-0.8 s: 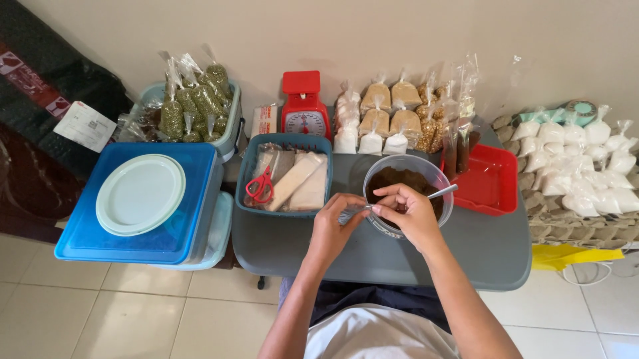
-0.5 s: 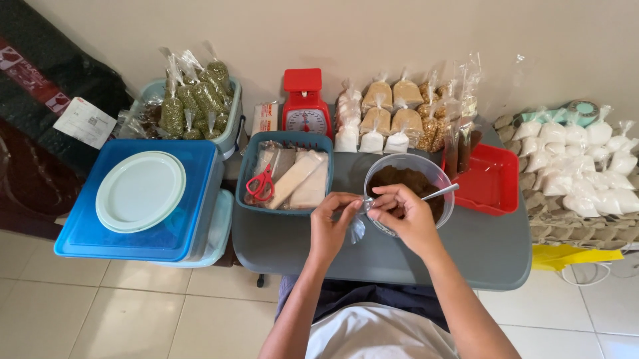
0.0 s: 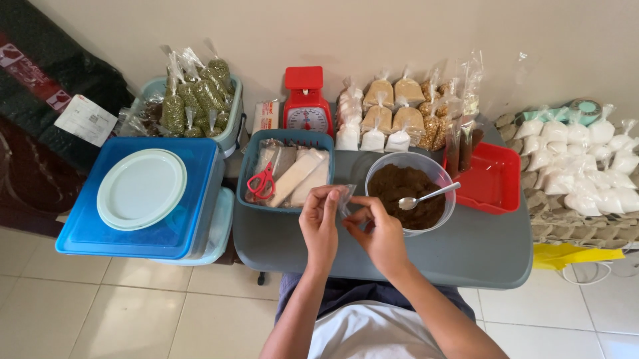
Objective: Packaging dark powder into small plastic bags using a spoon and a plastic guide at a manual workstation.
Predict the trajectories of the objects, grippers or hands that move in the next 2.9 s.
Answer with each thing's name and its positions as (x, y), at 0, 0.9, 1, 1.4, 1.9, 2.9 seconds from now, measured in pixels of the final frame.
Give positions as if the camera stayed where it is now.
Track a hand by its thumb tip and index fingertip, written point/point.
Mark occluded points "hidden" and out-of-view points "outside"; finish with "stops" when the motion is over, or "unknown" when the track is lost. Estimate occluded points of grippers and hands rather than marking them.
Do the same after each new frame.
small clear plastic bag: (343, 198) (346, 202) (358, 206) (370, 194) (380, 195) (365, 206)
left hand: (335, 190)/(344, 192) (344, 202)/(341, 199) (357, 202)/(355, 200) (372, 199)/(369, 193) (369, 205)/(365, 199) (367, 203)/(370, 197)
right hand: (345, 225)/(349, 202) (372, 205)/(365, 195) (383, 194)/(376, 186) (380, 199)/(381, 181) (393, 196)/(396, 177) (379, 205)/(383, 184)

